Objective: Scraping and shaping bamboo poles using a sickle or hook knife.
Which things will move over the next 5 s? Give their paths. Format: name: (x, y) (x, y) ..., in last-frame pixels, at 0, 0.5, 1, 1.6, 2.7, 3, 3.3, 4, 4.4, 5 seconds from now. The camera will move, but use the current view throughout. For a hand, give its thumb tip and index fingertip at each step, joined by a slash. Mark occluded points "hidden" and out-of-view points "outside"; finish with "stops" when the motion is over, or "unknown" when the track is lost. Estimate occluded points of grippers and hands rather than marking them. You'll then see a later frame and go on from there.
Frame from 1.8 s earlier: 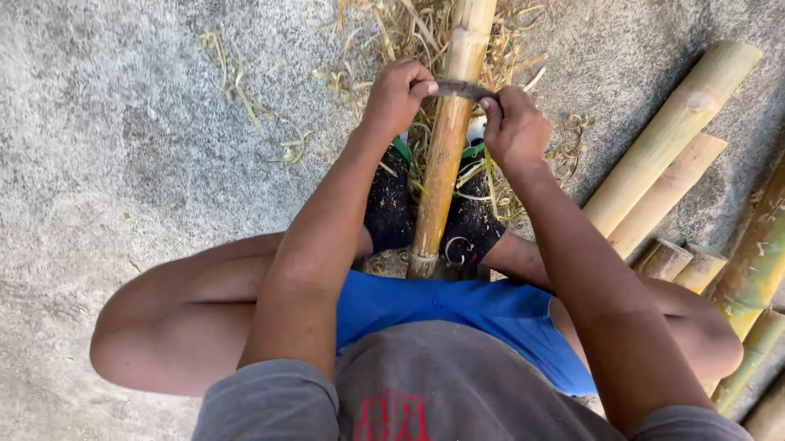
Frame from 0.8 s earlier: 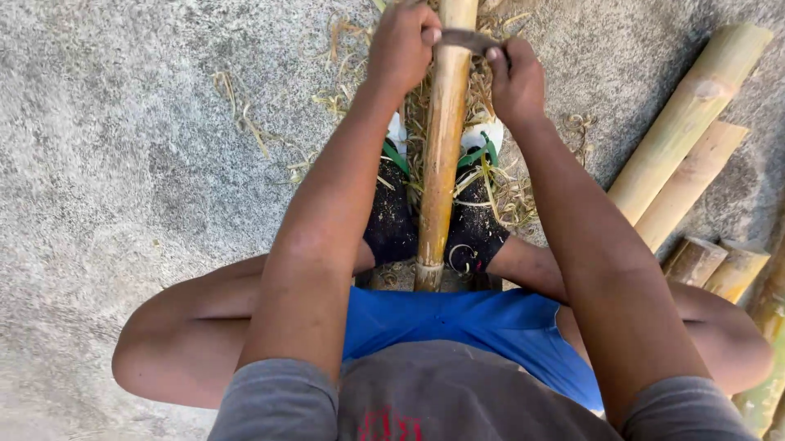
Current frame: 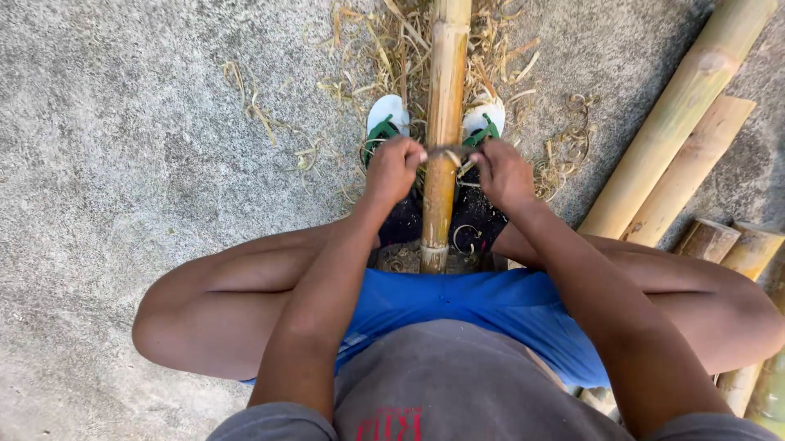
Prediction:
curved metal sickle: (456, 151) (466, 37) (461, 99) (470, 169) (464, 126) (463, 177) (470, 79) (465, 29) (469, 27) (463, 66)
left hand: (422, 153)/(418, 156) (431, 39)/(424, 44) (422, 99)/(419, 106) (433, 169)/(432, 171) (427, 126)/(423, 132) (430, 180)/(425, 180) (431, 79)/(427, 85) (426, 23)/(416, 25) (426, 21)/(417, 26) (421, 71)/(413, 78)
right hand: (474, 153)/(485, 158) (488, 48)/(497, 58) (483, 104)/(493, 115) (495, 173)/(500, 174) (484, 127)/(487, 136) (483, 179)/(491, 176) (491, 87)/(498, 95) (482, 43)/(488, 52) (485, 39)/(492, 45) (481, 67)/(488, 83)

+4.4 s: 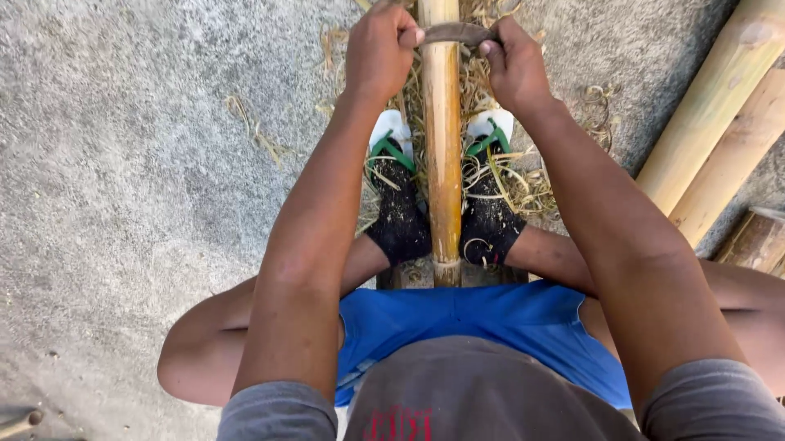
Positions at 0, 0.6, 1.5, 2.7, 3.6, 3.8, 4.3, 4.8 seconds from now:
curved metal sickle: (465, 32) (462, 73) (464, 73) (462, 63) outside (459, 42) (460, 86) (471, 88)
left hand: (419, 32)/(410, 38) (418, 83)/(411, 91) (419, 79)/(411, 87) (406, 72)/(407, 79) (412, 12)/(411, 18) (414, 42)/(411, 45) (413, 92)/(413, 99) (422, 90)/(422, 97)
right hand: (484, 42)/(493, 48) (482, 72)/(491, 88) (485, 81)/(494, 87) (490, 60)/(496, 76) outside (483, 32)/(497, 43) (482, 79)/(493, 88) (490, 90)/(495, 97)

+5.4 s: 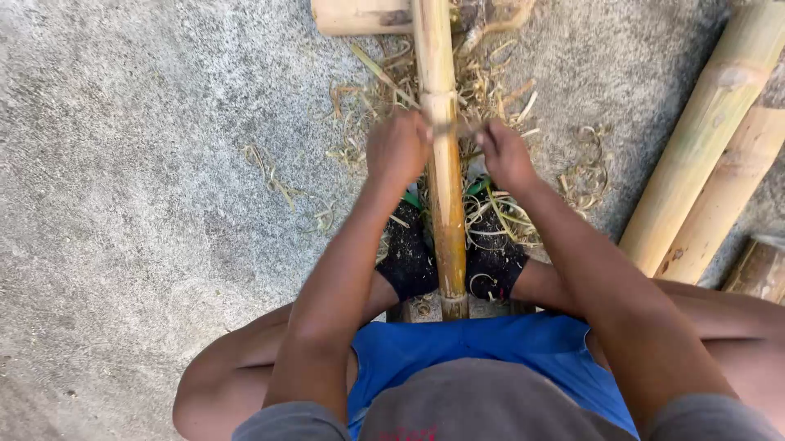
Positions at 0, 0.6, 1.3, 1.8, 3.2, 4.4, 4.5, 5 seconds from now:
curved metal sickle: (461, 127) (519, 103) (441, 23) (453, 87) (439, 8) (447, 31) (448, 75) (444, 47)
left hand: (425, 135)/(423, 136) (461, 183)/(428, 152) (396, 36)/(394, 38) (412, 93)/(412, 98) (396, 27)/(394, 30) (401, 42)/(398, 48) (406, 79)/(404, 84) (398, 59)/(396, 65)
right hand: (479, 133)/(480, 141) (521, 124)/(519, 135) (469, 30)/(474, 37) (480, 83)/(487, 93) (475, 6)/(475, 8) (470, 41)/(475, 48) (472, 79)/(475, 88) (469, 58)/(477, 64)

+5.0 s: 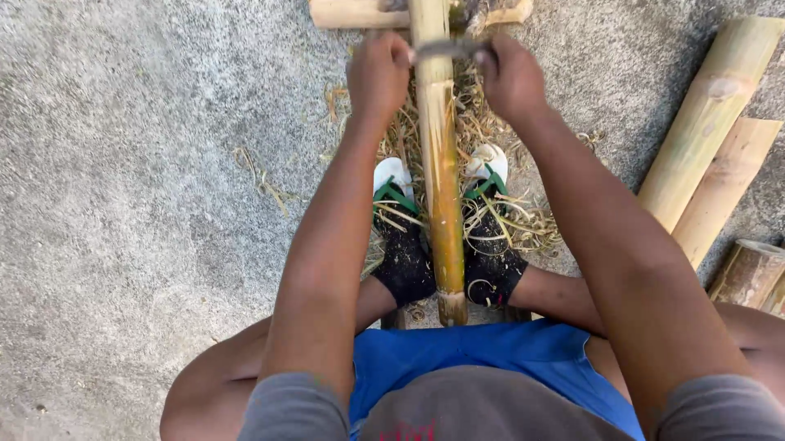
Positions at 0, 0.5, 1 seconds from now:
curved metal sickle: (454, 48) (454, 139) (471, 198)
left hand: (406, 58)/(404, 64) (415, 148)/(412, 152) (425, 213)/(428, 212)
right hand: (479, 60)/(486, 66) (476, 138)/(484, 143) (495, 200)/(499, 201)

